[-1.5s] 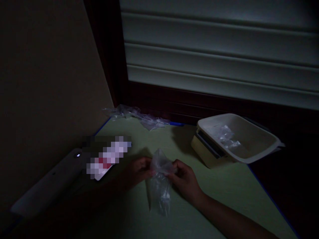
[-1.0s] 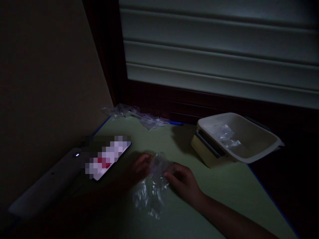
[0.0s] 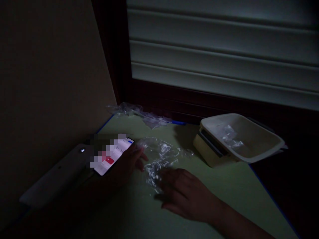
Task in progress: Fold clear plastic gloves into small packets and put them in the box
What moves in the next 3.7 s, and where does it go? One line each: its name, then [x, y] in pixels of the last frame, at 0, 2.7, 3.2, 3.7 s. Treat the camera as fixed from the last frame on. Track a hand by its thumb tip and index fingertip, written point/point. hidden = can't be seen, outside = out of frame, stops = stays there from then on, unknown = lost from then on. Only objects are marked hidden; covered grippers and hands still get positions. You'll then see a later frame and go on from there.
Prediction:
clear plastic glove: [160, 163] [168, 178] [174, 184] [166, 174]
left hand: [144, 147]/[144, 156] [153, 165]/[153, 173] [155, 170]/[161, 180] [154, 173]/[152, 157]
right hand: [165, 202]/[160, 187] [179, 164]/[177, 162] [185, 165]/[183, 158] [181, 159]/[181, 147]

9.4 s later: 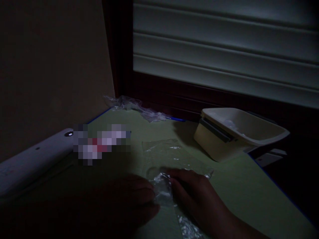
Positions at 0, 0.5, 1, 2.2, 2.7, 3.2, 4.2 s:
right hand: [170, 179]/[162, 190] [178, 206]/[165, 208] [165, 211]/[153, 198] unknown

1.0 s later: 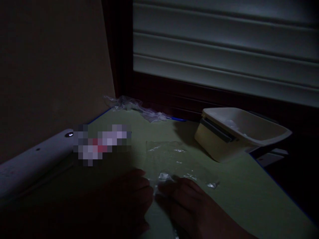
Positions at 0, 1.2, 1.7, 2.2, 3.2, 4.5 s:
clear plastic glove: [170, 174] [173, 182] [173, 184] [171, 183] [169, 173] [176, 185]
left hand: [150, 222]/[149, 212] [151, 228]/[161, 207] [152, 228]/[152, 209] [154, 222]/[158, 208] [152, 221]/[158, 208] outside/[168, 221]

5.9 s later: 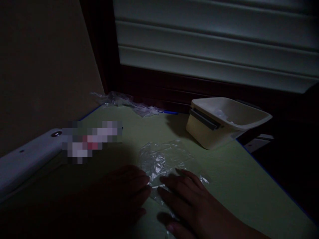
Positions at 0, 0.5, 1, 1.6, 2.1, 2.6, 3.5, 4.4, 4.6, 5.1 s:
clear plastic glove: [165, 171] [165, 179] [167, 181] [168, 180] [167, 173] [168, 172] [162, 179] [162, 192] stops
left hand: [147, 201]/[151, 192] [144, 216]/[159, 197] [145, 219]/[159, 201] [147, 220]/[161, 205] [150, 230]/[160, 210] [149, 222]/[162, 210] [143, 198]/[147, 183] [143, 206]/[147, 188] [138, 179]/[143, 171] [137, 161]/[139, 154]
right hand: [167, 221]/[155, 193] [185, 219]/[173, 212] [178, 222]/[175, 221] [175, 227]/[176, 234] [185, 186]/[177, 177] [183, 211]/[176, 217] [178, 200]/[167, 189] [189, 187]/[169, 183] [193, 173]/[178, 164] [176, 155]/[177, 156]

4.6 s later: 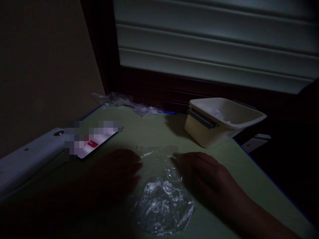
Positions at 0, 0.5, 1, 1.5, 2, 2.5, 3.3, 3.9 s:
clear plastic glove: [161, 191] [161, 190] [161, 185] [160, 188] [158, 188] [156, 189] [157, 187] [157, 184]
left hand: [138, 176]/[143, 168] [137, 159]/[139, 153] [138, 156]/[140, 145] [136, 154]/[136, 158] [127, 161]/[139, 162] [128, 167]/[138, 168] [132, 161]/[139, 157] [137, 163]/[140, 157]
right hand: [190, 170]/[176, 162] [174, 153]/[176, 155] [175, 148]/[179, 151] [177, 154]/[178, 154] [182, 159]/[171, 161] [155, 168]/[145, 167] [175, 161]/[178, 158] [176, 159]/[174, 157]

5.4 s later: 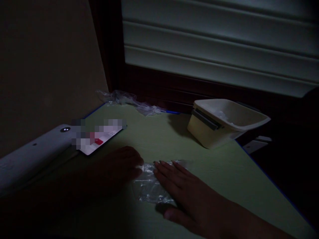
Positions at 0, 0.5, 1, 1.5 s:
right hand: [160, 218]/[151, 175] [177, 206]/[165, 167] [171, 175]/[168, 154] [174, 178]/[178, 178]

